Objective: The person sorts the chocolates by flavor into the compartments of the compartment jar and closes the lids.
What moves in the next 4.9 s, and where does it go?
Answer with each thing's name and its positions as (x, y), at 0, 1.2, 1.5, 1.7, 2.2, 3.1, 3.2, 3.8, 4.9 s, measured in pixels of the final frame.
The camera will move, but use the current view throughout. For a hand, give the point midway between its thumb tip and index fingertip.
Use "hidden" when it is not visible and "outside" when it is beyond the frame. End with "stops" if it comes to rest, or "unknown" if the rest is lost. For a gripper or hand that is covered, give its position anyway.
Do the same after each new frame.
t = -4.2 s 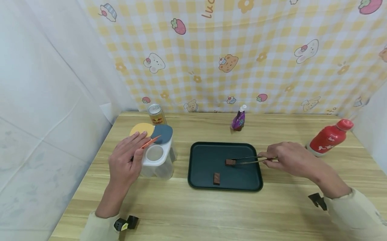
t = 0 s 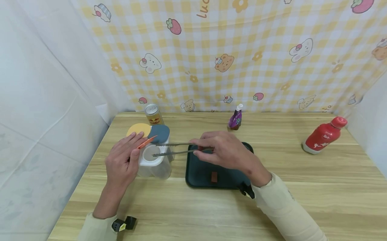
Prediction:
metal tongs: (186, 149) (243, 178) (242, 183) (241, 183) (236, 177) (237, 173) (236, 173) (235, 172) (211, 155)
brown chocolate piece: (214, 177) (214, 177) (214, 177) (214, 177) (209, 172) (210, 165) (210, 165) (208, 165) (179, 146)
right hand: (190, 150) (246, 181) (246, 187) (245, 188) (239, 180) (238, 176) (236, 175) (236, 174) (218, 162)

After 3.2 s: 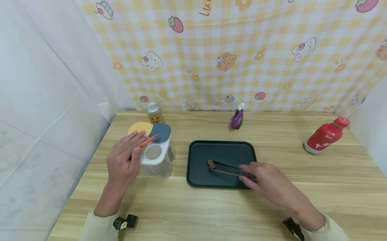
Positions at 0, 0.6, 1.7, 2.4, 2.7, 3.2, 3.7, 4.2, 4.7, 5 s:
metal tongs: (238, 172) (236, 171) (218, 156) (189, 157) (188, 157) (186, 154) (188, 153) (213, 155) (246, 156) (260, 159)
brown chocolate piece: (211, 164) (209, 164) (181, 145) (154, 148) (153, 150) hidden hidden hidden hidden hidden
right hand: (238, 175) (237, 174) (219, 161) (192, 161) (190, 160) (190, 159) (193, 157) (216, 159) (251, 159) (266, 162)

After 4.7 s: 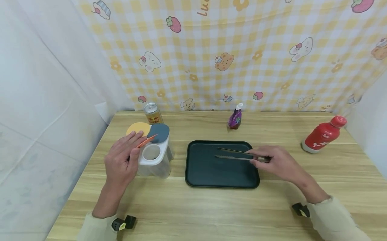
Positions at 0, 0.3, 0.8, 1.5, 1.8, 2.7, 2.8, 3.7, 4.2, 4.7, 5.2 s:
metal tongs: (244, 156) (258, 158) (270, 158) (271, 159) (272, 159) (275, 160) stops
orange flip lid of the compartment jar: (146, 141) (146, 141) (146, 141) (146, 141) (146, 141) (146, 141) (146, 141) (148, 142) (147, 147) (150, 152) (150, 153)
right hand: (249, 159) (264, 161) (276, 162) (275, 163) (274, 164) (240, 142) (226, 141) (156, 137) (155, 141) (156, 144) (154, 145)

